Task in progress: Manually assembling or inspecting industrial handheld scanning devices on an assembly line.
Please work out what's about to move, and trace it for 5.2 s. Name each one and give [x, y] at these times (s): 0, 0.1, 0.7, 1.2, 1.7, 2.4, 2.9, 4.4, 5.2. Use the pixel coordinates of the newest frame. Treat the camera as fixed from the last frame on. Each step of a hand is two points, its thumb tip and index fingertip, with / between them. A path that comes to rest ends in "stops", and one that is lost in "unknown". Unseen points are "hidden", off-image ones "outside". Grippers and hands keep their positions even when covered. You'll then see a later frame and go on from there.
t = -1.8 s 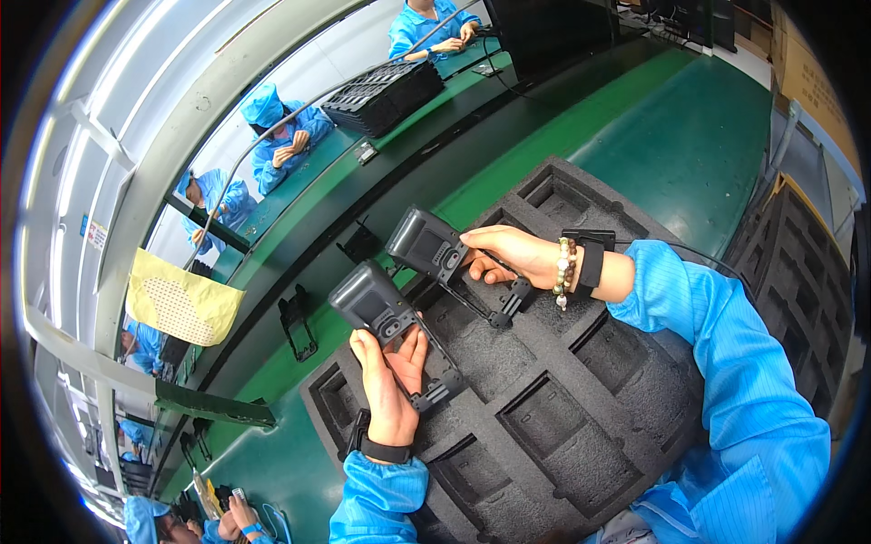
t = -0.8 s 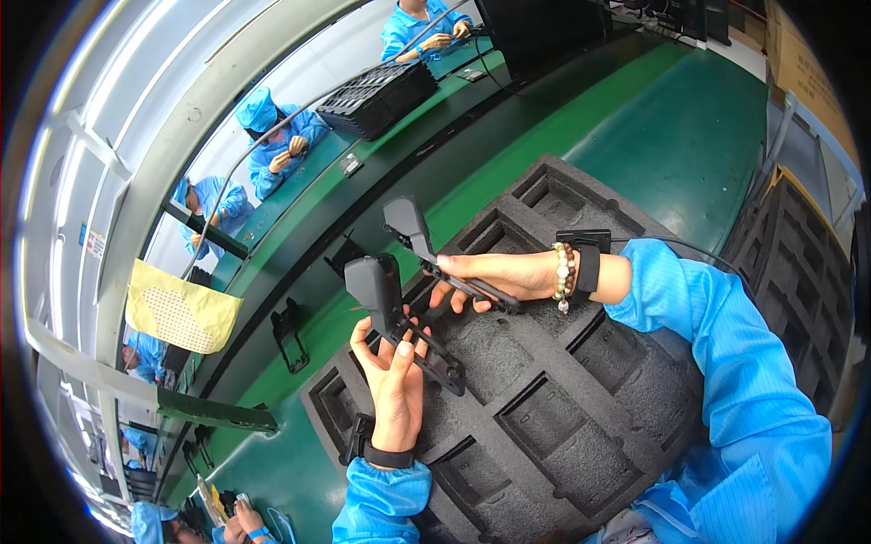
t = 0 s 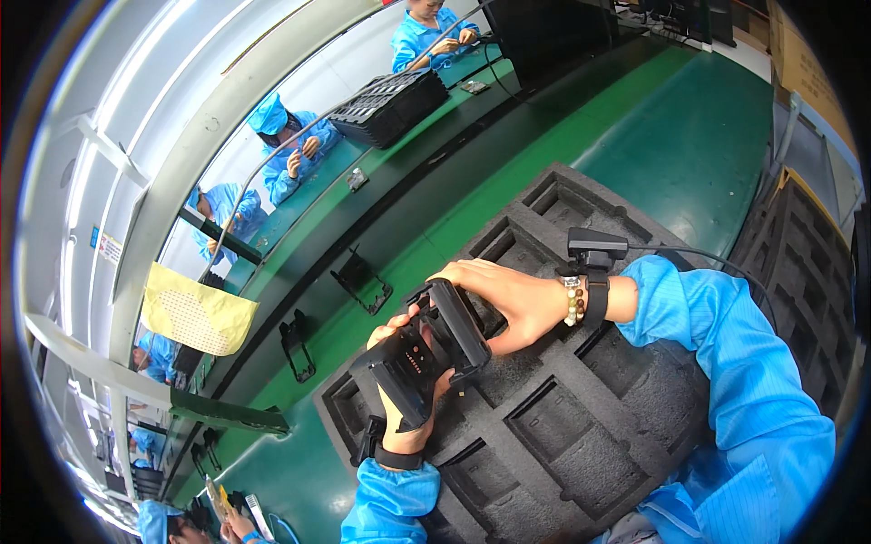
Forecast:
black scanner housing: [401, 370] [401, 370] [391, 359] [392, 334] [403, 330] [410, 330] [409, 331] [412, 331] [388, 335]
black scanner housing: [456, 324] [453, 319] [436, 289] [441, 249] stops
left hand: [462, 378]/[398, 324] [460, 377]/[395, 322] [455, 371]/[386, 315] [392, 352]/[402, 316] [405, 348]/[413, 317] [417, 345]/[425, 321] [415, 343]/[425, 320] [420, 343]/[425, 322] [354, 349]/[403, 310]
right hand: [480, 351]/[428, 291] [479, 348]/[427, 287] [476, 329]/[434, 263] [454, 301]/[440, 264] [454, 303]/[439, 269] [452, 297]/[441, 276] [451, 290]/[441, 277] [452, 290]/[442, 277] [454, 307]/[462, 249]

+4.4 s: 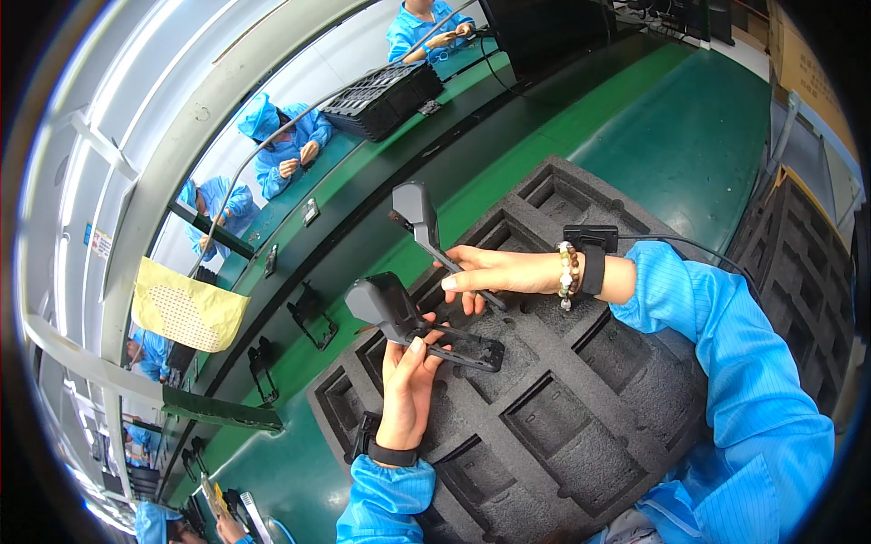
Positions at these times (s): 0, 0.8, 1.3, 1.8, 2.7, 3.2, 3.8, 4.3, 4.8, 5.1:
black scanner housing: [406, 325] [381, 329] [384, 327] [393, 324] [395, 328] [393, 329] [387, 328] [377, 333] stops
left hand: [414, 337]/[419, 316] [347, 344]/[397, 304] [350, 339]/[400, 304] [359, 336]/[408, 302] [358, 335]/[408, 302] [357, 336]/[407, 301] [349, 338]/[401, 302] [344, 340]/[389, 302] stops
right hand: [446, 283]/[436, 270] [449, 301]/[456, 242] [456, 291]/[450, 244] [457, 289]/[452, 245] [455, 288]/[452, 244] [455, 289]/[455, 244] [449, 299]/[452, 244] [446, 309]/[451, 248] stops

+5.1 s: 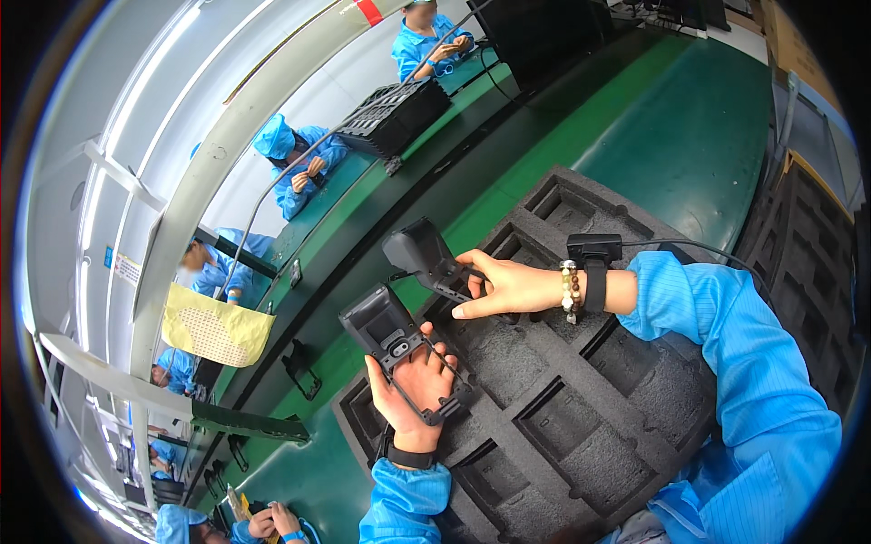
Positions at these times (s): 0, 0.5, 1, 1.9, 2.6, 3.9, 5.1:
black scanner housing: [397, 347] [397, 348] [398, 347] [394, 350] [395, 350] [393, 346] [331, 333]
black scanner housing: [438, 268] [438, 267] [439, 267] hidden hidden [439, 269] [385, 271]
left hand: [365, 353]/[408, 317] [363, 355]/[411, 320] [366, 353]/[408, 316] [374, 349]/[424, 316] [374, 349]/[426, 315] [359, 356]/[406, 323] [361, 330]/[327, 330]

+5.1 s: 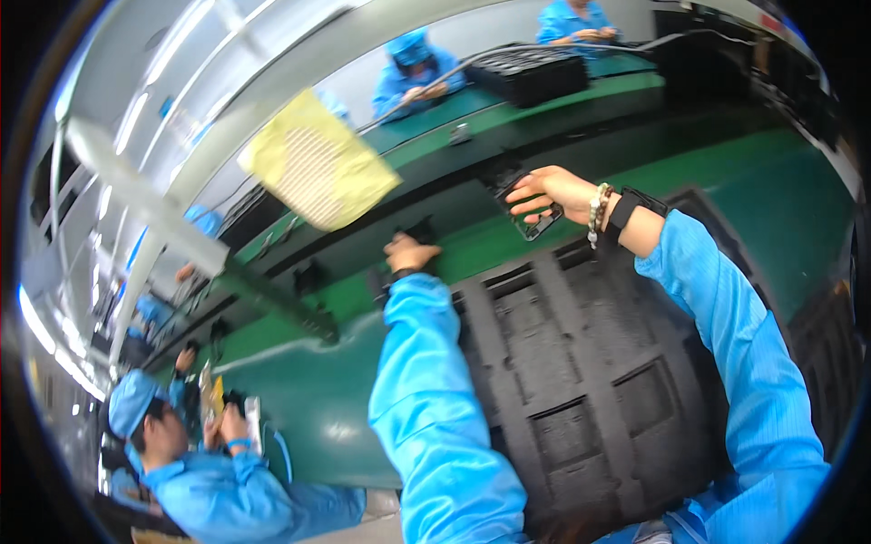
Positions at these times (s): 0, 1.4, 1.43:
black scanner housing: [412, 239] [431, 252] [431, 252]
black scanner housing: [519, 197] [488, 225] [488, 225]
black foam tray: [588, 374] [620, 340] [627, 332]
left hand: [439, 250]/[400, 236] [451, 445]/[415, 410] [451, 442]/[419, 406]
right hand: [529, 179]/[514, 190] [783, 347]/[781, 324] [787, 349]/[786, 325]

